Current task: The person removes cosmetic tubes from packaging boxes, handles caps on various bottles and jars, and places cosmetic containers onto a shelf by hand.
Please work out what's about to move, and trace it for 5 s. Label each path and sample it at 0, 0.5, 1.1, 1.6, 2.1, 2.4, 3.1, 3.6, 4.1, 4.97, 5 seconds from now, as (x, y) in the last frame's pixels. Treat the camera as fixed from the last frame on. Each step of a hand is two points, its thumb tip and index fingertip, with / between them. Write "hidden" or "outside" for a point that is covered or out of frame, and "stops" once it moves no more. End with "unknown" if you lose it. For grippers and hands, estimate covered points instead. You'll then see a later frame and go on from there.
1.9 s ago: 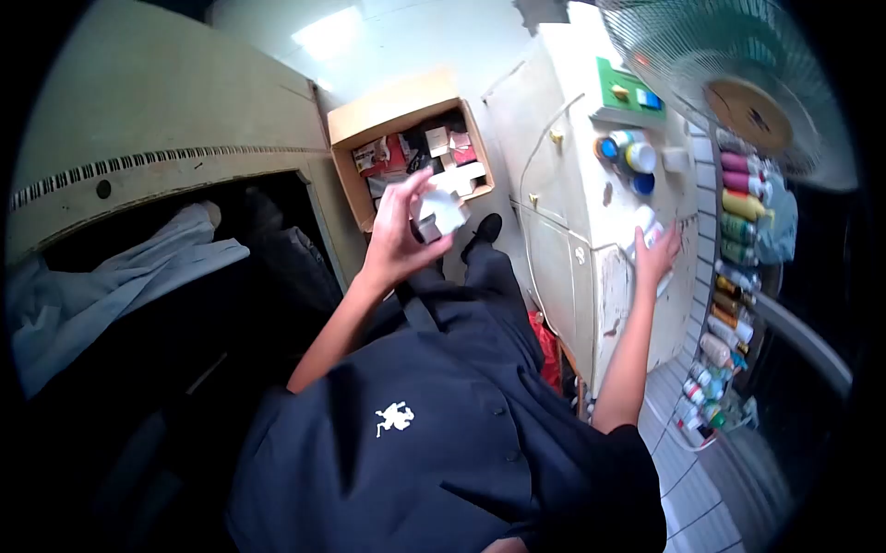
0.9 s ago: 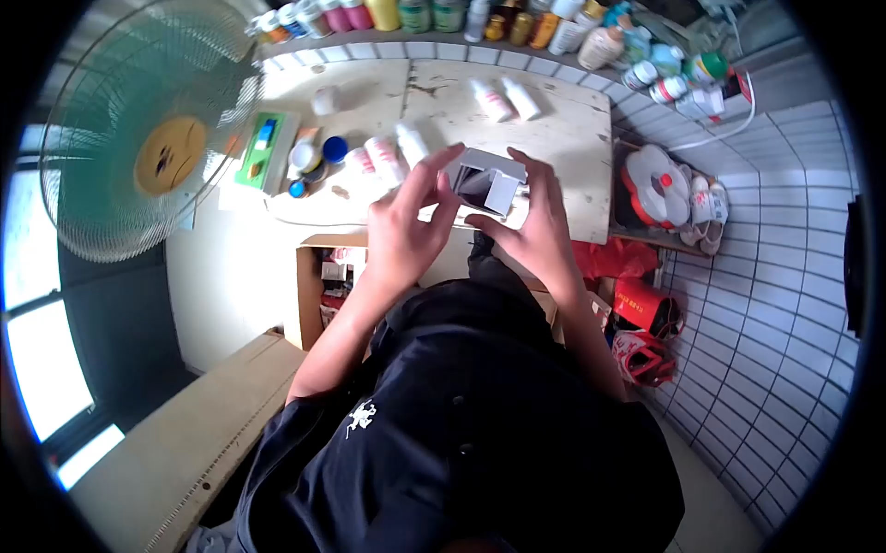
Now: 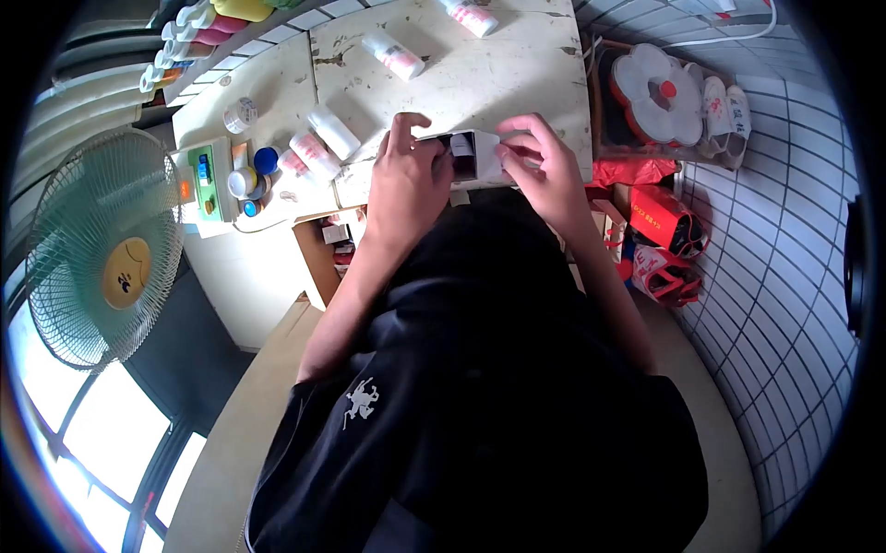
white cosmetic carton with red stripe: (471, 158) (452, 134) (432, 139) hidden hidden hidden hidden hidden hidden hidden hidden
large white cosmetic tube: hidden (395, 124) (379, 162) (347, 201) (333, 210) (337, 202) (303, 214) (315, 184) (320, 171) (343, 161) (348, 162)
left hand: (454, 159)/(442, 154) (319, 113)/(322, 114) (271, 80)/(303, 100) (246, 98)/(257, 80) (237, 88)/(269, 100) (238, 88)/(270, 110) (204, 104)/(246, 140) (240, 119)/(294, 60) (228, 113)/(342, 79) (230, 97)/(364, 106) (235, 95)/(364, 111)
right hand: (500, 151)/(500, 134) (492, 136)/(486, 127) (433, 203)/(424, 173) (404, 281)/(385, 198) (392, 291)/(367, 204) (385, 289)/(371, 184) (357, 302)/(344, 204) (331, 266)/(362, 208) (344, 245)/(371, 195) (376, 233)/(398, 181) (380, 232)/(401, 182)

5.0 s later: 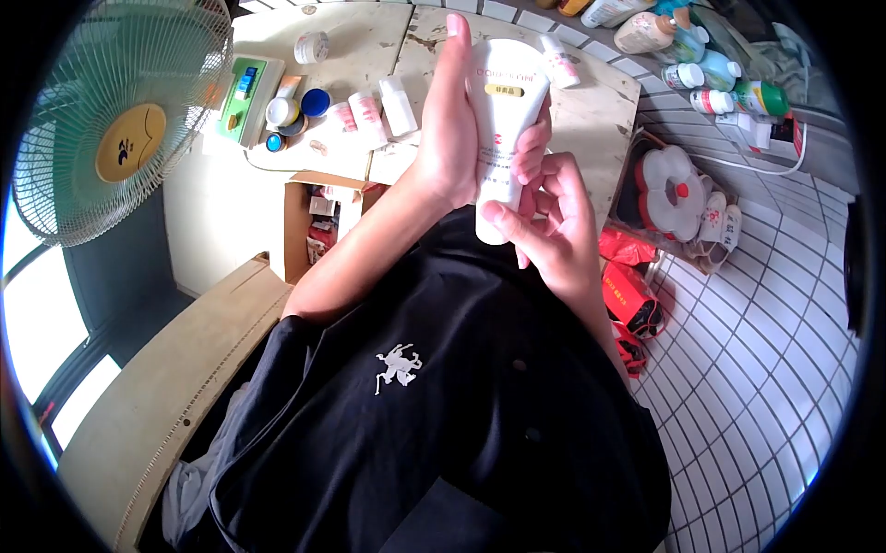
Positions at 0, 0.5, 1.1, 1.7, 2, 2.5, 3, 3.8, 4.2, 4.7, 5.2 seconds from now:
white cosmetic carton with red stripe: hidden hidden hidden (509, 165) (505, 168) (508, 173) (488, 175) (519, 165) (527, 190) (509, 182) (486, 175)
large white cosmetic tube: (504, 138) (543, 156) (531, 161) (606, 204) (594, 173) (680, 174) (651, 175) (569, 125) hidden hidden hidden
left hand: (448, 19)/(548, 109) (479, 52)/(572, 116) (485, 60)/(568, 117) (504, 196)/(514, 133) (515, 185)/(524, 129) (509, 153)/(538, 123) (499, 165)/(538, 123) (519, 143)/(548, 93) (523, 212)/(576, 115) (513, 177)/(545, 134) (527, 143)/(550, 105)
right hand: (489, 209)/(518, 177) (540, 215)/(557, 188) (519, 210)/(540, 187) (570, 198)/(601, 181) (586, 170)/(604, 161) (652, 150)/(660, 145) (607, 171)/(628, 147) (613, 148)/(597, 115) (602, 155)/(591, 130) (573, 149)/(570, 115) (557, 146)/(553, 119)

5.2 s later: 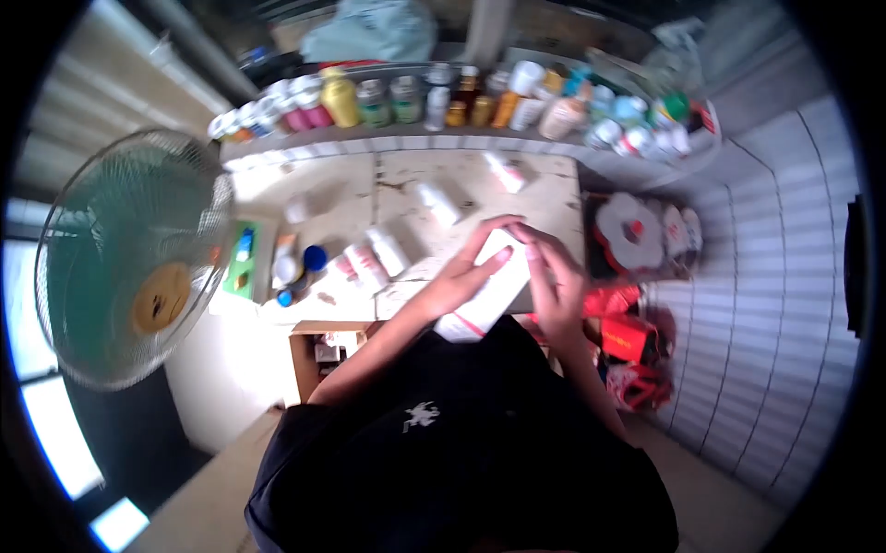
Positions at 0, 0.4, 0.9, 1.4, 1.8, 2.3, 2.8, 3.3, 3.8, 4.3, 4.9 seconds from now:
white cosmetic carton with red stripe: (487, 288) (474, 292) (515, 293) (553, 271) (588, 263) (607, 250) (610, 247) (607, 246) (600, 249) (594, 252) (591, 253)
left hand: (508, 255)/(514, 219) (497, 253)/(501, 228) (517, 248)/(525, 235) (564, 238)/(566, 217) (576, 232)/(574, 215) (593, 225)/(587, 203) (606, 219)/(587, 182) (604, 217)/(584, 181) (596, 220)/(577, 188) (602, 234)/(584, 197) (600, 231)/(585, 204)
right hand: (530, 249)/(521, 231) (514, 248)/(509, 233) (541, 261)/(548, 245) (587, 244)/(587, 228) (612, 246)/(604, 217) (629, 238)/(621, 207) (620, 238)/(621, 206) (618, 234)/(614, 206) (614, 229)/(611, 203) (625, 197)/(612, 182) (628, 145)/(641, 147)

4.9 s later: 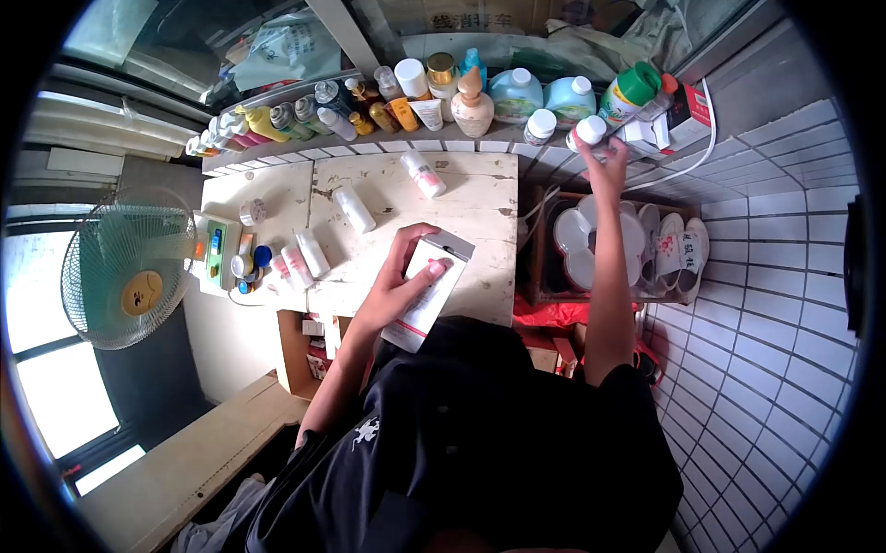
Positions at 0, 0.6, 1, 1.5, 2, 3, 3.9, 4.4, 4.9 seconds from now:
white cosmetic carton with red stripe: (426, 292) (422, 289) (422, 289) (413, 287) (404, 290) (349, 290) stops
left hand: (441, 267)/(437, 232) (437, 263)/(428, 229) (435, 260)/(427, 226) (424, 261)/(418, 220) (411, 260)/(403, 219) (357, 263)/(358, 230) (346, 306)/(349, 275) stops
right hand: (578, 139)/(607, 141) (558, 140)/(577, 140) (557, 143)/(578, 137) (566, 142)/(586, 140) (587, 164)/(610, 156) (357, 265)/(350, 235) (347, 306)/(339, 257) (357, 296)/(342, 255) (352, 299)/(338, 257)

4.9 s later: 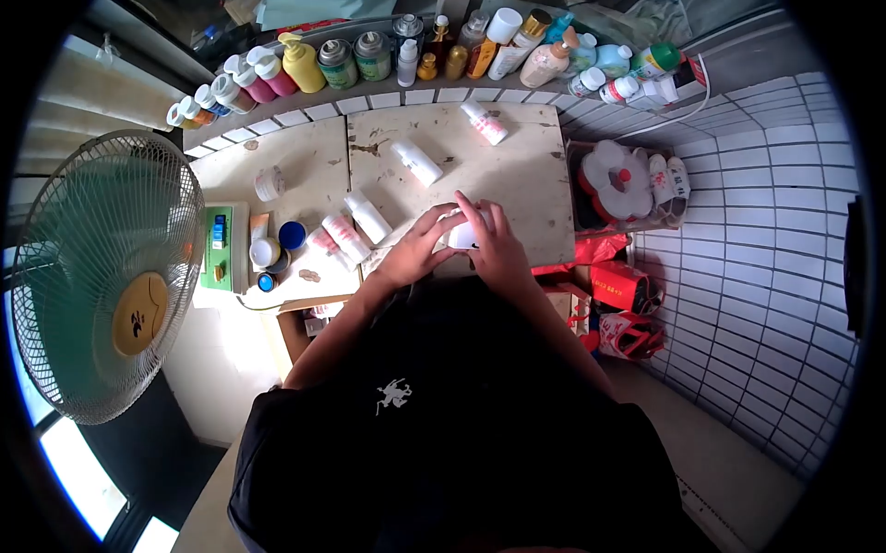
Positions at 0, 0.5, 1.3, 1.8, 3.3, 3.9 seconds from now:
white cosmetic carton with red stripe: (462, 236) (475, 230) (497, 179) (505, 182) (515, 178) (515, 178)
left hand: (458, 255)/(464, 214) (468, 251)/(476, 211) (421, 238)/(420, 214) (443, 238)/(442, 234) (462, 449)/(497, 443) (439, 466)/(494, 477)
right hand: (464, 247)/(460, 196) (478, 241)/(479, 190) (507, 194)/(502, 145) (507, 199)/(505, 155) stops

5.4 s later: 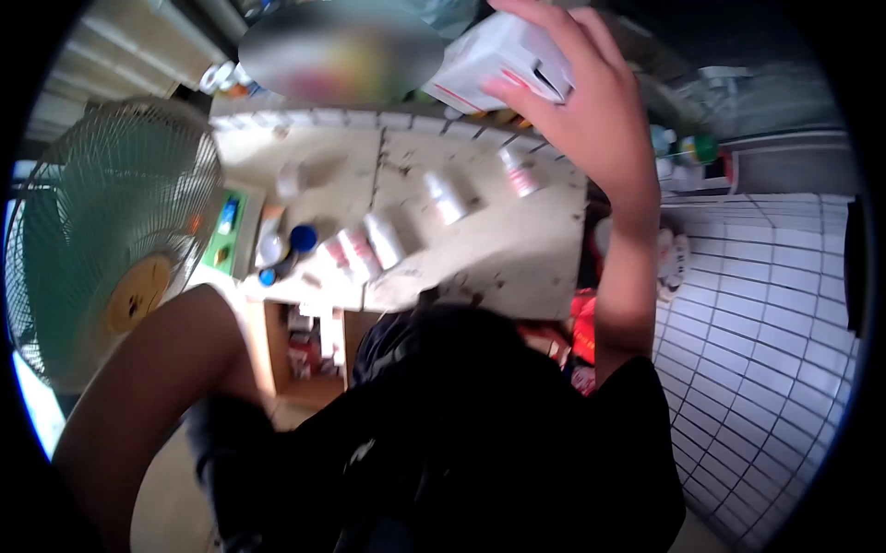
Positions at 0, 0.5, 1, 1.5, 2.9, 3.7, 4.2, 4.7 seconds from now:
white cosmetic carton with red stripe: (498, 66) (459, 212) (448, 216) (433, 224) (429, 256) (405, 238) (404, 250) (403, 228)
large white cosmetic tube: hidden hidden hidden hidden hidden (542, 111) (451, 17) (441, 28)
left hand: (393, 492)/outside (453, 256)/(448, 188) (444, 265)/(455, 177) (438, 276)/(449, 197) (419, 295)/(452, 212) (401, 289)/(409, 211) (404, 293)/(407, 226) (405, 271)/(404, 199)
right hand: (510, 81)/(507, 10) (483, 185)/(471, 169) (494, 158)/(488, 142) (468, 214)/(458, 195) (477, 254)/(475, 220) (629, 105)/(623, 104) outside (444, 10)/(452, 11)

